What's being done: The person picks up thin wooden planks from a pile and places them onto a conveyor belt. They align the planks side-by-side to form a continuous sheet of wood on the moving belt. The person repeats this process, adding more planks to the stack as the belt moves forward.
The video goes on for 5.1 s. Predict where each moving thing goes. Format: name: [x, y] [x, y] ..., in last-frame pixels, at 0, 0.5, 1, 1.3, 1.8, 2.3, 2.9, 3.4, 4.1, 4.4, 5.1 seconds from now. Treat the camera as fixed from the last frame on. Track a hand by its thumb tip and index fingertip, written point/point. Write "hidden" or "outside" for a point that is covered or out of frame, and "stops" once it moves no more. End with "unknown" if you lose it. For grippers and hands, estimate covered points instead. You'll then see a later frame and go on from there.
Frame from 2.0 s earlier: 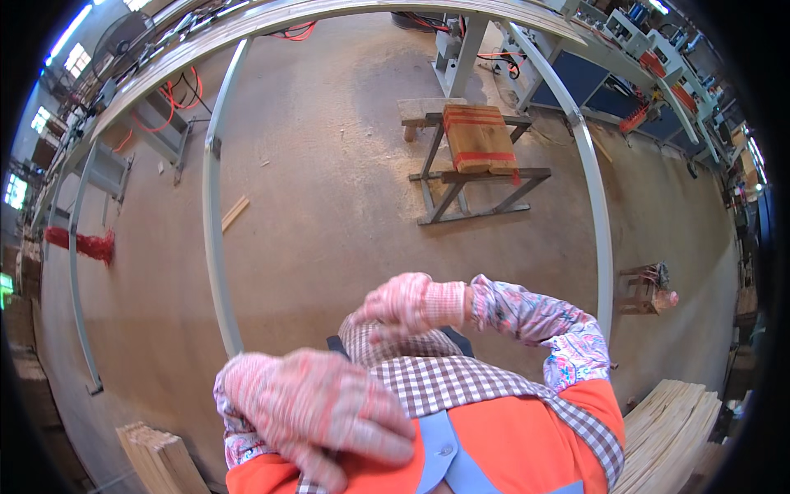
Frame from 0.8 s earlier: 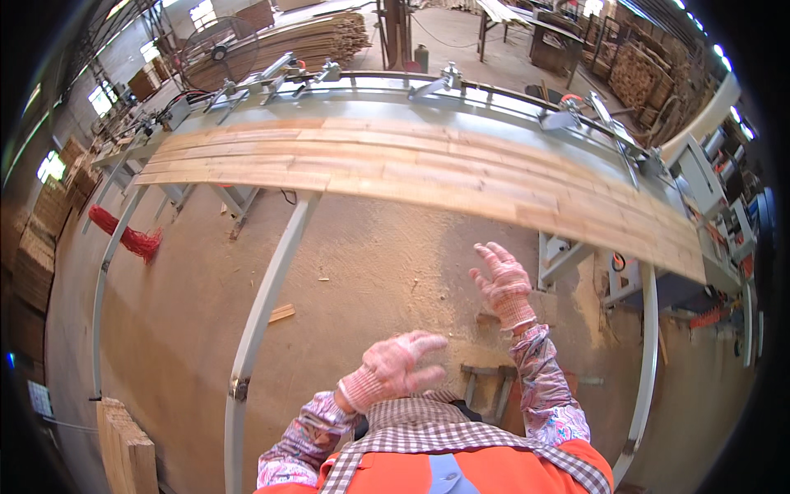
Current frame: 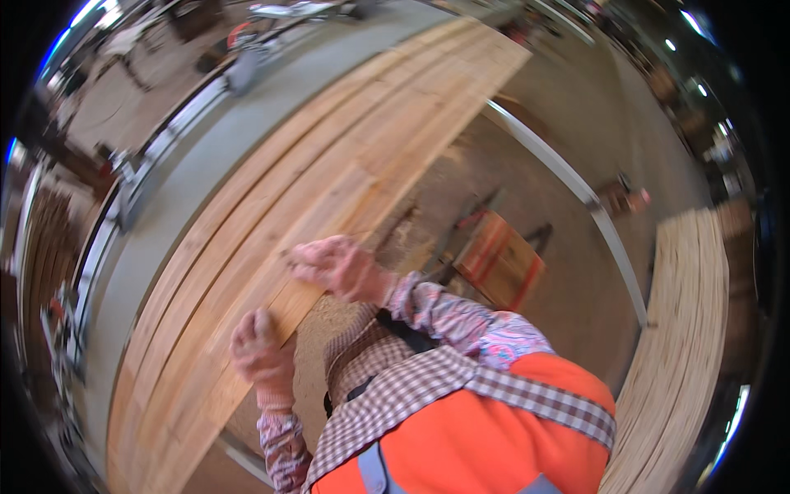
bundle of wooden planks: [296, 300] [298, 299] [345, 248] [342, 246] [359, 232] [381, 213] [395, 199] [386, 208] [387, 209] [380, 205] [350, 236]
long wooden plank: [272, 274] [272, 274] [272, 274] [272, 274] [272, 274] [272, 274] [340, 199] [334, 217] [341, 210] [346, 225] hidden
long wooden plank: [251, 253] [251, 253] [251, 253] [251, 253] [251, 253] [251, 253] [251, 253] [251, 253] [251, 253] [251, 253] [340, 208]
left hand: [290, 336]/[264, 309] [292, 336]/[261, 312] [356, 305]/[307, 282] [360, 286]/[306, 284] [354, 275]/[304, 275] [374, 252]/[351, 217] [375, 231]/[357, 200] [381, 230]/[359, 201] [377, 215]/[339, 169] [385, 227]/[360, 220] [385, 217]/[342, 170]
right hand: [316, 280]/[296, 272] [321, 288]/[300, 278] [390, 234]/[366, 219] [393, 227]/[370, 216] [416, 228]/[389, 216] [412, 199]/[398, 190] [405, 184]/[387, 189] [373, 166]/[368, 162] [386, 148]/[366, 149] [384, 150]/[353, 130] [390, 148]/[373, 158]

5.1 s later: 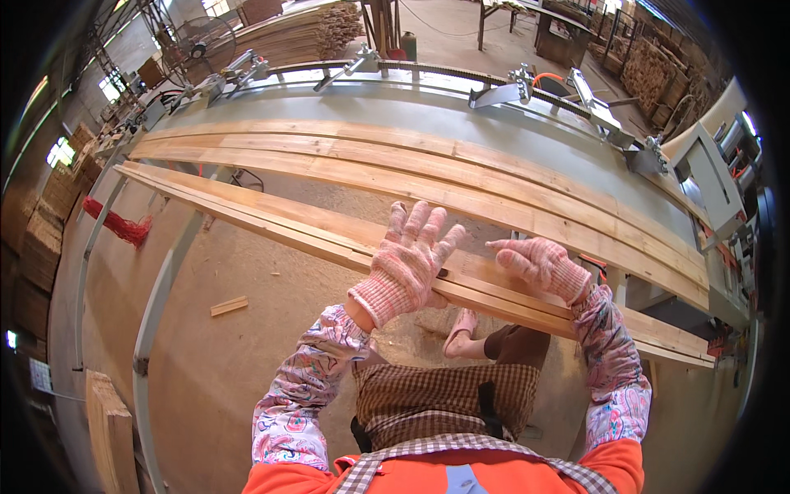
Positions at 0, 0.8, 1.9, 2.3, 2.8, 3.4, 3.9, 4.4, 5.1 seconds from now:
bundle of wooden planks: [401, 274] [379, 255] [385, 256] [378, 257] [359, 248] [552, 309] [550, 293] [585, 306] [590, 305]
long wooden plank: [457, 263] [367, 233] hidden hidden hidden hidden hidden hidden hidden
long wooden plank: [420, 189] [388, 183] [379, 230] hidden hidden hidden hidden hidden hidden
long wooden plank: [423, 163] [423, 163] [406, 161] [393, 176] [352, 213] hidden hidden hidden hidden
long wooden plank: hidden hidden hidden hidden hidden [563, 228] [563, 228] [570, 240] [595, 281]
left hand: [443, 299]/[459, 228] [443, 297]/[446, 254] [441, 303]/[454, 239] [444, 303]/[458, 237] [442, 304]/[457, 227] [392, 287]/[425, 225] [408, 230]/[426, 206] [435, 224]/[445, 186] [468, 226]/[471, 200]
right hand: [505, 257]/[494, 251] [529, 230]/[518, 202] [534, 206]/[530, 178] [525, 206]/[529, 191] [525, 246]/[519, 247] [525, 338]/[555, 282] [525, 328]/[556, 273] [528, 328]/[558, 275] [555, 300]/[578, 274]

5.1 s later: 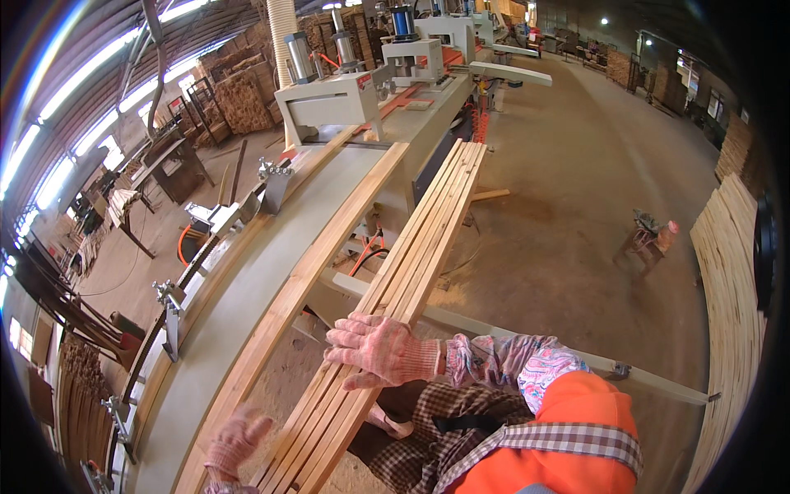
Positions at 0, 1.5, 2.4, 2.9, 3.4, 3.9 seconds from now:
bundle of wooden planks: [364, 346] [379, 310] [380, 309] [382, 309] [379, 314] [369, 323]
long wooden plank: [278, 306] [351, 301] [349, 304] hidden hidden hidden
long wooden plank: [216, 278] [216, 278] [216, 278] [216, 278] [216, 278] [271, 315]
left hand: [271, 428]/[251, 409] [308, 405]/[314, 393] [305, 404]/[311, 396] [290, 379]/[296, 394] [298, 374]/[301, 385] [247, 407]/[216, 378]
right hand: [347, 389]/[331, 351] [340, 396]/[321, 368] [342, 399]/[324, 372] [344, 397]/[323, 367] [347, 396]/[327, 366] [349, 396]/[329, 367]

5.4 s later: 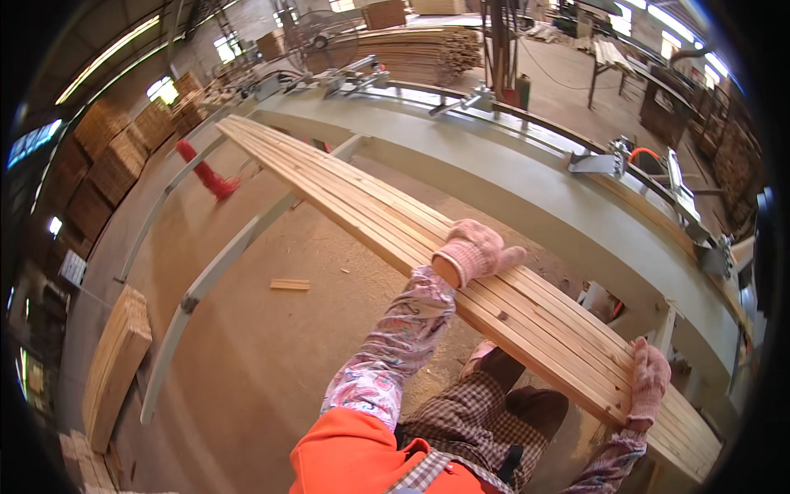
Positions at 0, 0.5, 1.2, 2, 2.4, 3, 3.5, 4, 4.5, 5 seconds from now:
bundle of wooden planks: [463, 274] [465, 288] [464, 295] [637, 385] stops
long wooden plank: [518, 142] [518, 142] [518, 142] [518, 142] [518, 142] [614, 271] [577, 308] [612, 333] [605, 324] [601, 332]
left hand: [511, 251]/[478, 252] [515, 264]/[479, 267] [507, 267]/[478, 269] [527, 263]/[523, 233] [563, 256]/[575, 220] [551, 233]/[544, 208] [548, 244]/[520, 243] [554, 272]/[532, 274] [554, 286]/[537, 276] [545, 284]/[534, 274]
right hand: [643, 341]/[641, 350] [637, 341]/[635, 358] [634, 348]/[632, 358] [637, 351]/[636, 347] [618, 320]/[618, 328] [631, 299]/[642, 285] [636, 297]/[647, 281] [634, 304]/[633, 297] [628, 307]/[624, 307] [615, 313]/[614, 331]

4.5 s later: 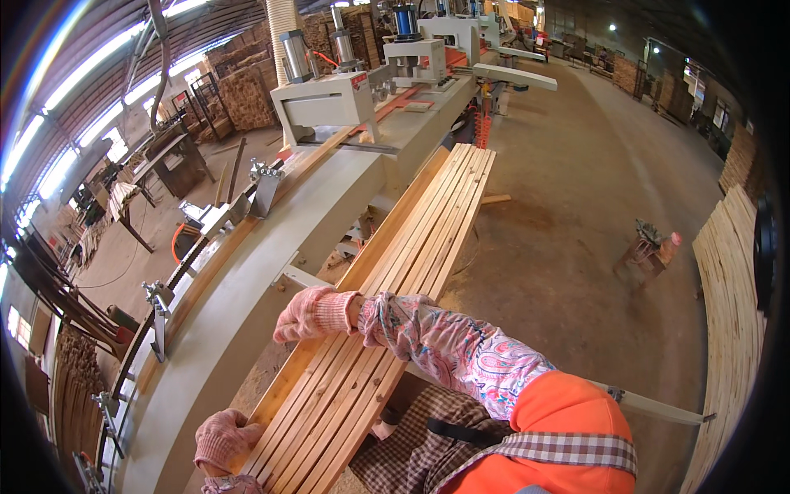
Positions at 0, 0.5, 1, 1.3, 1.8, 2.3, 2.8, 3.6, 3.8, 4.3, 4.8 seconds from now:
long wooden plank: [222, 259] [222, 259] [222, 259] [222, 259] [222, 259] [222, 259] [222, 259] [255, 328] [285, 356] [290, 360] [295, 355]
left hand: [256, 424]/[249, 434] [256, 428]/[251, 429] [249, 447]/[245, 446] [252, 451]/[243, 434] [243, 441]/[242, 426] [244, 433]/[247, 434] [251, 425]/[247, 425] [205, 412]/[200, 419] [212, 416]/[216, 437] [224, 432]/[232, 455] [248, 429]/[247, 443]
right hand: [280, 338]/[284, 333] [287, 352]/[312, 339] [289, 351]/[318, 336] [284, 342]/[300, 336] [292, 344]/[311, 331] [319, 351]/[316, 334] [274, 327]/[283, 315] [268, 346]/[261, 318] [269, 347]/[261, 323] [262, 351]/[262, 333] [277, 358]/[307, 343]

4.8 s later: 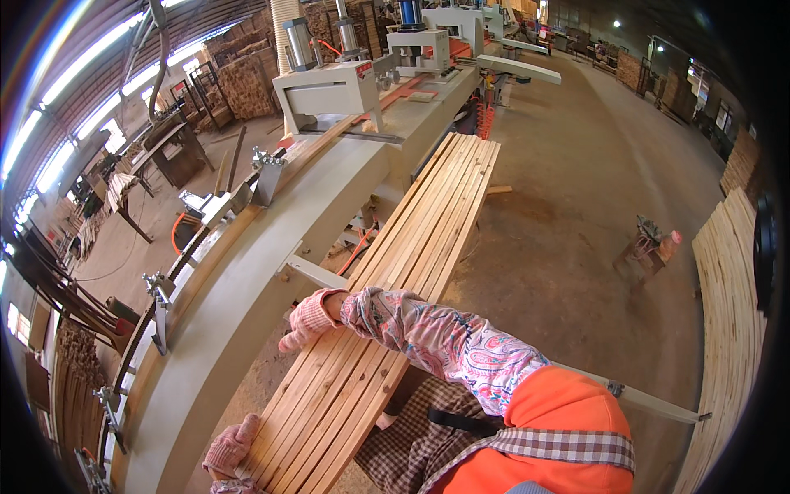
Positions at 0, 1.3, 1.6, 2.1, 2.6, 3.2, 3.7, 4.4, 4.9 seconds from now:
bundle of wooden planks: [358, 350] outside outside outside outside outside outside [303, 435] [367, 342]
long wooden plank: [216, 262] [216, 262] [216, 262] [216, 262] [186, 456] [197, 444] [209, 467] [258, 406] [303, 348]
left hand: [252, 419]/[250, 433] [242, 411]/[246, 419] [264, 396]/[254, 391] [241, 392]/[227, 391] [239, 395]/[203, 386] [239, 392]/[207, 385] [237, 390]/[233, 405] [240, 409]/[238, 396] [230, 435]/[227, 423]
right hand: [281, 347]/[311, 333] [286, 283]/[302, 290] [305, 283]/[313, 282] [313, 295]/[315, 290] [289, 299]/[278, 277] [269, 300]/[276, 292] [289, 308]/[300, 297] [323, 309]/[304, 311] [276, 345]/[307, 333]

